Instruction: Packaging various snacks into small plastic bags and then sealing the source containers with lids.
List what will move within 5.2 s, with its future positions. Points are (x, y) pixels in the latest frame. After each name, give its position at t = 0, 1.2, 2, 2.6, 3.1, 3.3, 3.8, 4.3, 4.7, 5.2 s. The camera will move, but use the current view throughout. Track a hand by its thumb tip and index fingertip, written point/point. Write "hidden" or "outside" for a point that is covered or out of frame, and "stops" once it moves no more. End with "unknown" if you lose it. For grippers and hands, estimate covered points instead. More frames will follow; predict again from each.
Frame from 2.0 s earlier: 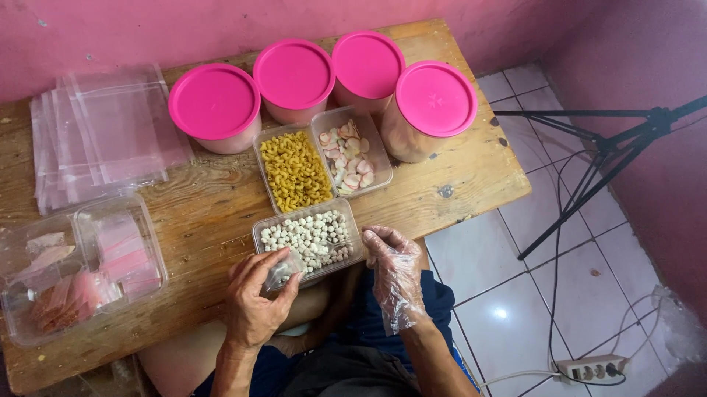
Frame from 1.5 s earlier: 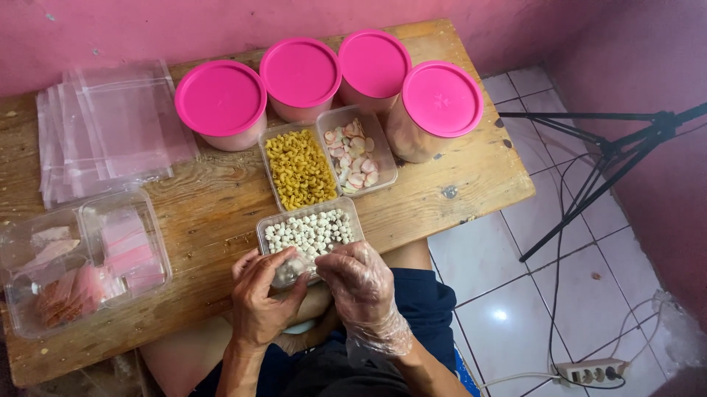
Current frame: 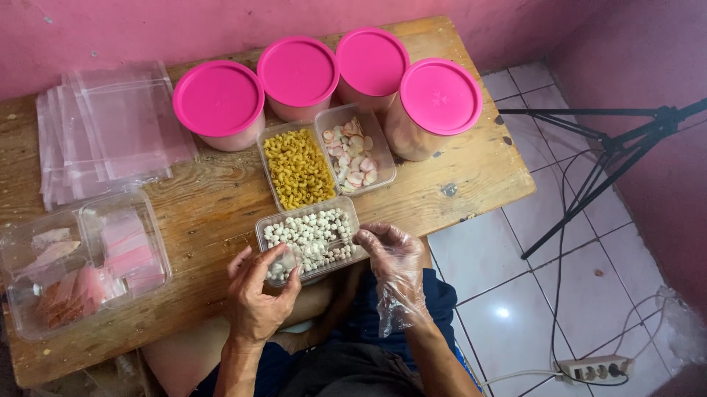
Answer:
small clear plastic bag: (282, 265) (265, 264) (271, 264) (294, 264) (301, 266) (305, 260) (310, 257) (307, 258) (287, 259) (270, 264)
left hand: (298, 271)/(283, 247) (279, 274)/(262, 247) (290, 268)/(273, 244) (319, 272)/(298, 239) (293, 266)/(280, 237) (292, 257)/(285, 237) (294, 256)/(298, 245) (292, 257)/(296, 244) (271, 261)/(274, 255) (292, 280)/(270, 246)
right hand: (358, 232)/(361, 229) (368, 223)/(367, 223) (351, 227)/(350, 225) (338, 244)/(343, 234) (337, 252)/(340, 248) (337, 248)/(342, 244) (353, 243)/(356, 239) (357, 247)/(366, 247) (376, 233)/(381, 228) (351, 232)/(348, 229)

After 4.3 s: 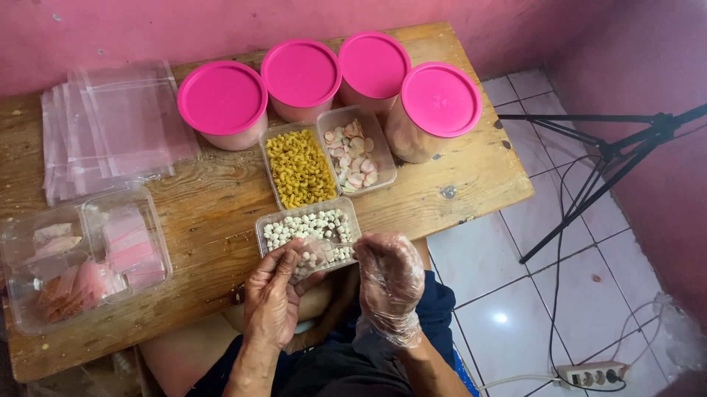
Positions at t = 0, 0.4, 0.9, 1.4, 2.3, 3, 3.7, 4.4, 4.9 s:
small clear plastic bag: (307, 257) (287, 258) (271, 262) (265, 260) (291, 263) (293, 260) (288, 265) stops
left hand: (293, 256)/(297, 243) (272, 259)/(275, 253) (292, 278)/(271, 244) (285, 270)/(268, 245) (309, 276)/(296, 247) (312, 273)/(299, 242) (269, 261)/(284, 244) (261, 261)/(276, 250) (264, 260)/(281, 247)
right hand: (358, 245)/(367, 244) (376, 231)/(381, 227) (351, 232)/(348, 229) (344, 235)/(343, 230) (344, 239)/(345, 233) (362, 235)/(363, 234) (370, 227)/(372, 223) (351, 234)/(350, 231) (356, 231)/(355, 231)

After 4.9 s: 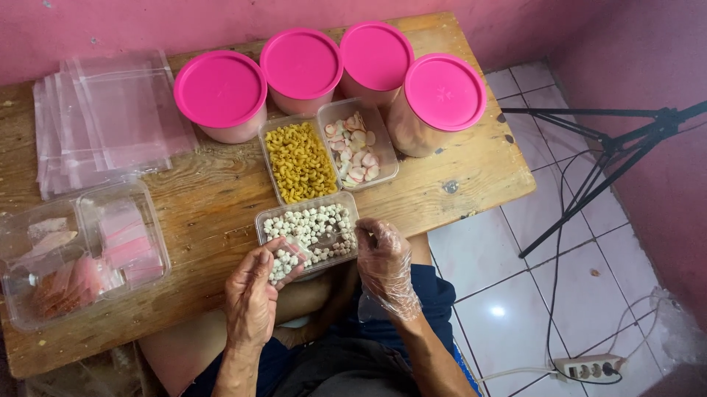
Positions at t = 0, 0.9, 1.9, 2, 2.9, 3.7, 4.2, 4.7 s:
small clear plastic bag: (284, 261) (319, 277) (294, 280) (292, 280) (314, 286) (332, 274) (331, 275) (325, 281)
left hand: (265, 256)/(282, 243) (328, 282)/(327, 264) (321, 288)/(296, 251) (319, 287)/(296, 253) (337, 297)/(321, 258) (341, 296)/(326, 283) (338, 298)/(325, 286) (327, 283)/(329, 280)
right hand: (358, 227)/(357, 227) (335, 263)/(349, 277) (360, 244)/(364, 245) (360, 243)/(362, 243) (335, 280)/(343, 290) (340, 269)/(341, 287) (339, 272)/(341, 290) (334, 280)/(337, 290)

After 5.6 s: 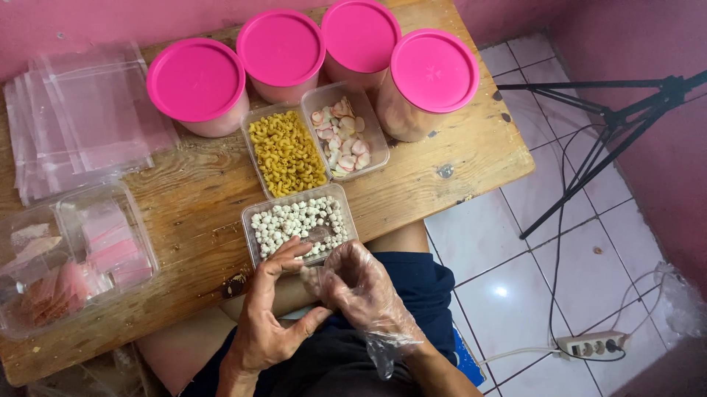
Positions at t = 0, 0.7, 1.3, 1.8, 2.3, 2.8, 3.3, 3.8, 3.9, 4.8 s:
small clear plastic bag: (315, 279) (307, 281) (307, 276) (295, 273) (276, 261) (273, 257) (273, 253) (274, 255) (274, 259) (279, 266)
small metal spoon: (323, 233) (323, 233) (323, 233) (323, 233) (323, 233) (321, 234) (324, 232) (326, 238) (325, 242) (329, 258)
left hand: (325, 309)/(303, 265) (324, 293)/(313, 261) (311, 287)/(313, 264) (286, 272)/(287, 262) (263, 265)/(264, 255) (262, 263)/(261, 253) (259, 262)/(257, 250) (260, 262)/(260, 252) (264, 264)/(265, 248) (302, 284)/(284, 250)
right hand: (325, 278)/(328, 274) (332, 274)/(318, 265) (320, 275)/(325, 276) (355, 241)/(359, 231) (351, 242)/(354, 246) (348, 240)/(345, 237) (347, 235)/(343, 233) (360, 237)/(356, 240) (358, 238)/(356, 242) (368, 247)/(366, 255)

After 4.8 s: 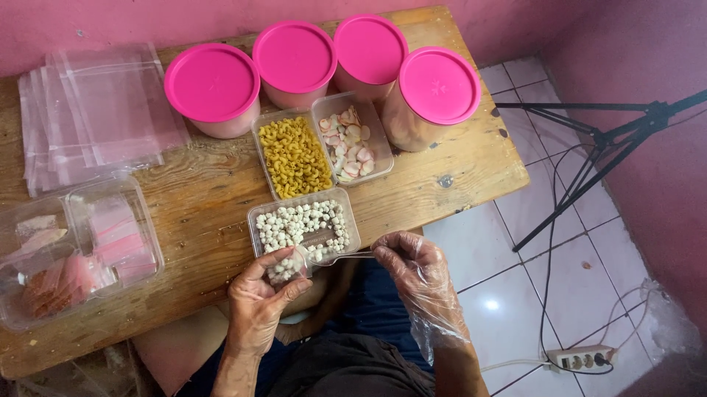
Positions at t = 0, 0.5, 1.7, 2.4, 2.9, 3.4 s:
small metal spoon: (340, 257) (333, 257) (328, 234) (330, 231) (330, 232) (335, 247)
left hand: (309, 284)/(292, 251) (320, 288)/(305, 252) (264, 263)/(266, 247) (267, 261)/(268, 246) (267, 262)/(268, 245) (303, 282)/(284, 243)
right hand: (376, 249)/(373, 257) (363, 252)/(360, 253) (366, 231)/(362, 232) (357, 233)/(354, 230) (360, 232)/(352, 231) (369, 240)/(365, 243)

